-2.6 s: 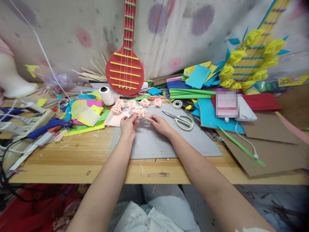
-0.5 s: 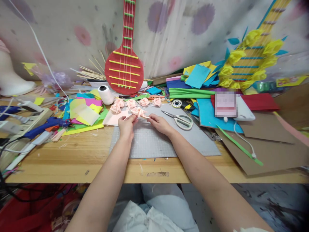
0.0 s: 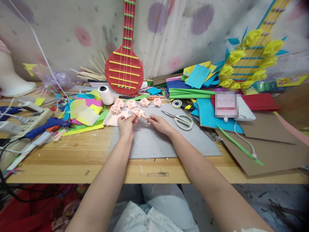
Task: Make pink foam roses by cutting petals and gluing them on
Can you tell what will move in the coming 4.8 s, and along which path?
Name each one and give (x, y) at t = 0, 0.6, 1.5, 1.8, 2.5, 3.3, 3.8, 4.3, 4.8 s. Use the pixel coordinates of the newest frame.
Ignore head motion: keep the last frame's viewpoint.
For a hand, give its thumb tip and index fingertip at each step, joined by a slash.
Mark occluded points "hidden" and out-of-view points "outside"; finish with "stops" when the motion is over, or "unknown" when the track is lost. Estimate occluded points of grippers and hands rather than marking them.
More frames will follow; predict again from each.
pink foam rose: (138, 113) (138, 113) (127, 109) (137, 112) (152, 111) (149, 115) stops
thin wooden stick: (145, 117) (145, 118) (151, 116) (161, 110) (155, 111) (153, 113) (152, 116) (148, 123) (149, 123)
left hand: (134, 114)/(125, 115) (136, 115)/(127, 115) (128, 113)/(122, 113) (134, 115)/(127, 114) (145, 117)/(140, 115) (142, 117)/(137, 114) (140, 116)/(136, 113) (142, 115)/(139, 116) (145, 118)/(141, 114)
right hand: (147, 120)/(148, 123) (146, 123)/(147, 124) (156, 120)/(157, 120) (157, 115)/(158, 114) (154, 116)/(156, 118) (152, 119)/(154, 120) (150, 120)/(155, 121) (151, 122)/(152, 122) (150, 120)/(151, 121)

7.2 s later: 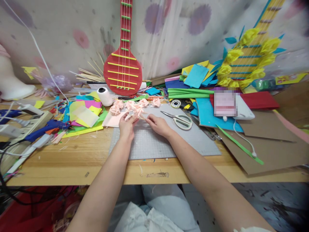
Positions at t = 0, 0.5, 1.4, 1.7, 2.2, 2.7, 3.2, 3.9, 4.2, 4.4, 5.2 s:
left hand: (137, 114)/(129, 113) (136, 113)/(127, 115) (136, 114)/(126, 115) (135, 114)/(126, 116) (135, 115)/(127, 116) (132, 116)/(123, 115) (131, 117)/(122, 115) (134, 115)/(125, 116) stops

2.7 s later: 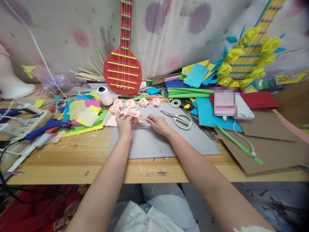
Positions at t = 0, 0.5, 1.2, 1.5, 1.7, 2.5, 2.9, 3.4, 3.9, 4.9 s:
left hand: (132, 115)/(123, 114) (130, 116)/(122, 114) (134, 115)/(125, 115) (133, 115)/(125, 115) (132, 117)/(124, 115) (133, 117)/(124, 116) (132, 117)/(126, 116) (139, 119)/(129, 114) (137, 119)/(127, 115) (137, 113)/(134, 113)

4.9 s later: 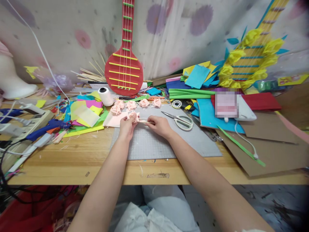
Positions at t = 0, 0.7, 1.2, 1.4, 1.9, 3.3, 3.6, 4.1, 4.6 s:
pink foam rose: (134, 117) (139, 119) (152, 113) (151, 113) (151, 113) (150, 116) stops
thin wooden stick: (143, 121) (149, 118) (154, 111) (154, 111) (154, 111) (152, 113) stops
left hand: (138, 114)/(135, 114) (143, 115)/(133, 114) (141, 113)/(142, 116) (142, 113)/(143, 116) (142, 114)/(143, 117) (146, 121)/(142, 116) (146, 121)/(145, 116) (146, 121)/(144, 116) (146, 121)/(146, 115)
right hand: (146, 124)/(147, 124) (146, 123)/(150, 120) (151, 115)/(155, 119) (151, 116)/(155, 119) (151, 117)/(155, 119) (150, 119)/(154, 120) stops

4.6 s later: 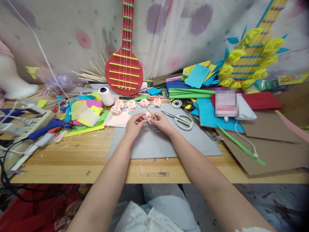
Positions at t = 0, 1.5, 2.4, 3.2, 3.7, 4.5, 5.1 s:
pink foam rose: (148, 117) (145, 118) (145, 114) (141, 113) (138, 110) (137, 110) (135, 111)
thin wooden stick: (150, 113) (148, 116) (139, 129) (142, 122) (141, 117) stops
left hand: (146, 121)/(146, 114) (143, 120)/(140, 115) (146, 118)/(141, 116) (138, 114)/(130, 114) (136, 114)/(130, 111) (139, 116)/(131, 109) (135, 113)/(127, 111)
right hand: (148, 120)/(153, 121) (147, 122)/(152, 123) (149, 124)/(148, 124) (143, 122)/(148, 121) (146, 118)/(150, 124) (147, 119)/(150, 123) (147, 118)/(149, 122)

